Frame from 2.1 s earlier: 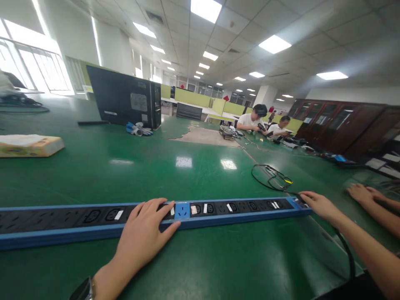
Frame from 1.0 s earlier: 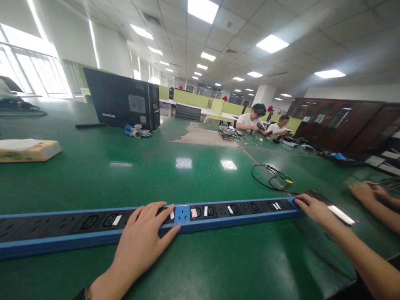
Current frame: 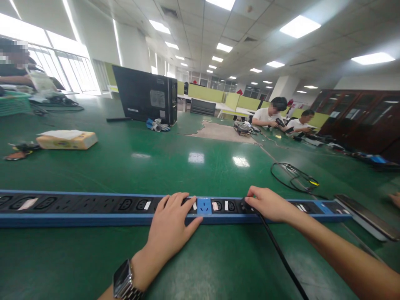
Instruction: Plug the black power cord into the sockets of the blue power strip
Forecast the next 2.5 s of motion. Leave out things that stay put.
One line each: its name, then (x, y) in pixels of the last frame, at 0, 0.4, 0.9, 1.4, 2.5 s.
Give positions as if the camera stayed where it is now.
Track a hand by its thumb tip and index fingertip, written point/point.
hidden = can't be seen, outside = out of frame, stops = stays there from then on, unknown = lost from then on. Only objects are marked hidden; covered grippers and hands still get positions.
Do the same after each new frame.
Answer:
black power cord with plug: (275, 243) (269, 247) (276, 243) (249, 247) (242, 240)
left hand: (197, 216)/(196, 200) (198, 216)/(196, 199) (198, 216)/(196, 200) (192, 218)/(189, 198) (191, 210)/(191, 201)
right hand: (246, 199)/(248, 203) (242, 200)/(246, 204) (253, 186)/(256, 191) (218, 193)/(220, 197) (214, 183)/(216, 185)

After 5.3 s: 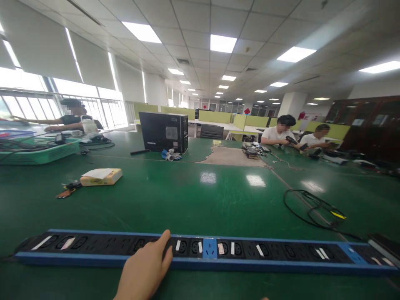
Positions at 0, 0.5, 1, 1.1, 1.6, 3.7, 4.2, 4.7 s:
black power cord with plug: (168, 248) outside outside outside (137, 296) hidden hidden hidden
left hand: (166, 245)/(168, 234) (170, 245)/(168, 241) (113, 232)/(111, 226) (110, 239)/(109, 232) (102, 230)/(104, 221) outside unknown

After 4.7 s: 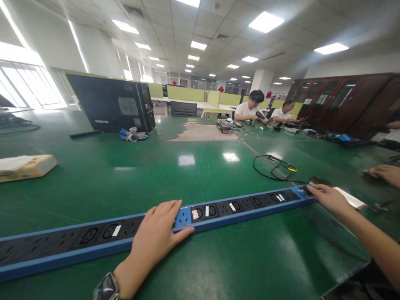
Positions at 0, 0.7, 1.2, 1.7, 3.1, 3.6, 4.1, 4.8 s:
black power cord with plug: hidden hidden hidden hidden (345, 229) (342, 225) (339, 222) (336, 225)
right hand: (309, 185)/(311, 190) (301, 187)/(306, 192) (302, 187)/(305, 193) (298, 187)/(306, 195) (293, 186)/(300, 195) (295, 187)/(303, 196) (292, 189)/(300, 196) (290, 190)/(300, 198)

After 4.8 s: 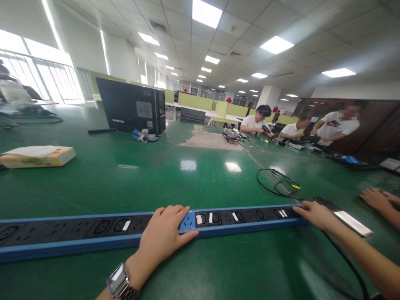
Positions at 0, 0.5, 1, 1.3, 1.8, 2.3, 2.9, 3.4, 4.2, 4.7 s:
black power cord with plug: (339, 249) (361, 229) (320, 247) (306, 251) (305, 254) (312, 234) (259, 248) (248, 254) (250, 260) (245, 251)
right hand: (293, 207)/(302, 216) (329, 175)/(324, 182) (281, 206)/(279, 209) (268, 208)/(269, 212) (267, 210)/(271, 213) (274, 190)/(277, 193) (232, 207)/(237, 213) (226, 212)/(230, 216) (225, 213)/(237, 224) (226, 215)/(239, 225)

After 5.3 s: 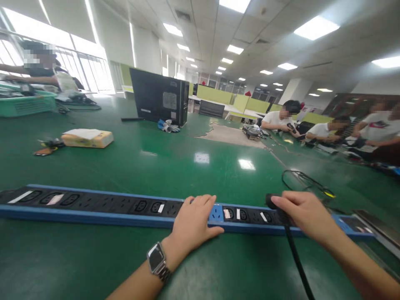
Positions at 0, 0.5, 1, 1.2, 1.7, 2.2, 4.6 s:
black power cord with plug: (293, 248) (262, 246) (234, 246) (216, 243) (216, 242) (288, 207) (261, 236)
left hand: (217, 235)/(214, 203) (199, 230)/(196, 204) (194, 230)/(192, 206) (192, 228)/(192, 204) (198, 233)/(201, 206) (205, 237)/(203, 207) (212, 235)/(209, 206)
right hand: (270, 199)/(290, 217) (242, 197)/(252, 211) (214, 208)/(217, 224) (210, 208)/(215, 215) (209, 211)/(216, 215) (249, 139)/(256, 159) (317, 183)/(312, 194)

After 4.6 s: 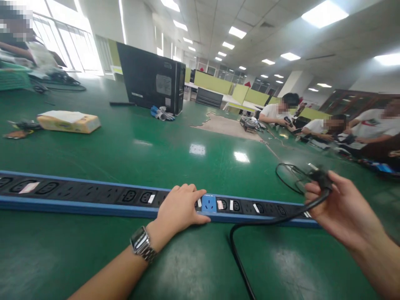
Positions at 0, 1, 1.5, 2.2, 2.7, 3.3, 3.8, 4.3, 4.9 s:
black power cord with plug: (256, 223) (276, 239) (273, 241) (267, 252) (295, 258) (336, 268) (350, 271) (338, 269) (335, 274)
left hand: (208, 220)/(205, 193) (207, 220)/(205, 193) (206, 219)/(205, 192) (221, 221)/(215, 194) (235, 223)/(236, 198) (228, 219)/(232, 197) (228, 217)/(233, 196) (227, 218)/(232, 197) (258, 219)/(250, 200)
right hand: (321, 174)/(314, 184) (250, 199)/(263, 209) (248, 202)/(262, 212) (244, 202)/(253, 214) unknown

